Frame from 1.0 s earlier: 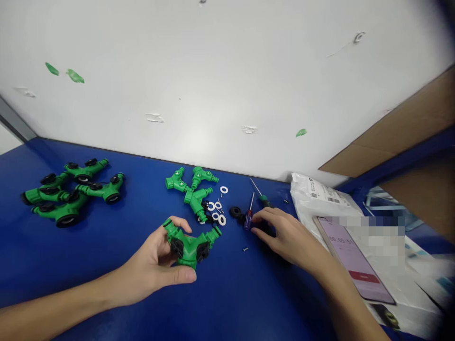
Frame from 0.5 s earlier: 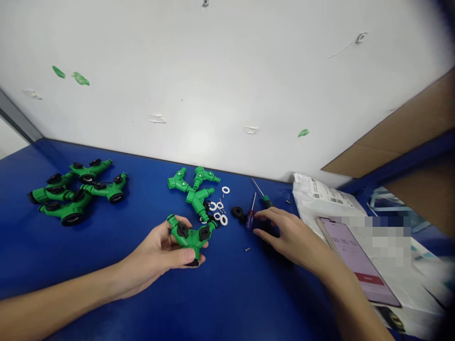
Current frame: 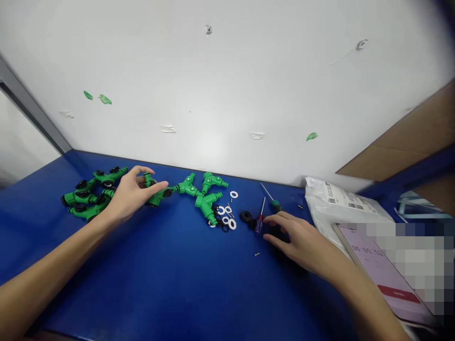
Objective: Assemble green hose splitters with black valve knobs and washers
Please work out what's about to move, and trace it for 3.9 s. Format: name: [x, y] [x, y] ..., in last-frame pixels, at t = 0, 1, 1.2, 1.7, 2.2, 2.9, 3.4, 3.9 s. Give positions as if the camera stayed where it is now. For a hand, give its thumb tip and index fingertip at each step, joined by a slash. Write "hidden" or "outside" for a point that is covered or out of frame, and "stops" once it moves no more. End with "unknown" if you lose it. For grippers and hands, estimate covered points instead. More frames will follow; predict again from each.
green hose splitter body without knobs: [187, 187] [195, 191] [192, 192] [205, 256] [219, 263] [203, 281] [199, 277] [197, 276]
white washer: [232, 224] [232, 224] [232, 224] [232, 224] [242, 227] [216, 285] [210, 276] [208, 272]
left hand: [170, 183]/[156, 177] [184, 196]/[196, 192] [182, 195]/[190, 194] [205, 256]/[211, 246] [216, 260]/[225, 243] [212, 248]/[221, 260] [209, 242]/[216, 259] [210, 242]/[213, 267]
right hand: [266, 232]/[261, 224] [266, 223]/[263, 222] [264, 223]/[259, 218] [262, 230]/[255, 224] [239, 231]/[236, 220] [218, 305]/[208, 282] [218, 287]/[212, 286] [217, 280]/[205, 275]

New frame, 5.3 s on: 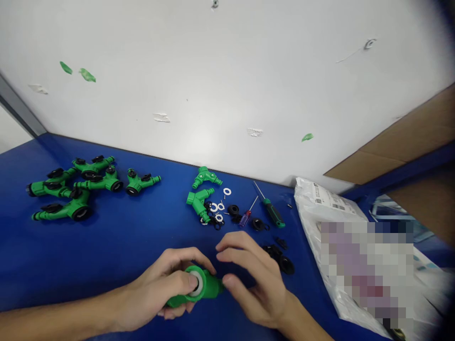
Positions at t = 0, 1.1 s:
green hose splitter body without knobs: [197, 287] [201, 275]
white washer: [196, 282] [198, 270]
black threaded ring: [233, 209] [238, 219]
left hand: [201, 271]/[211, 273] [212, 288]/[211, 259]
right hand: [226, 276]/[216, 261] [243, 219]/[238, 215]

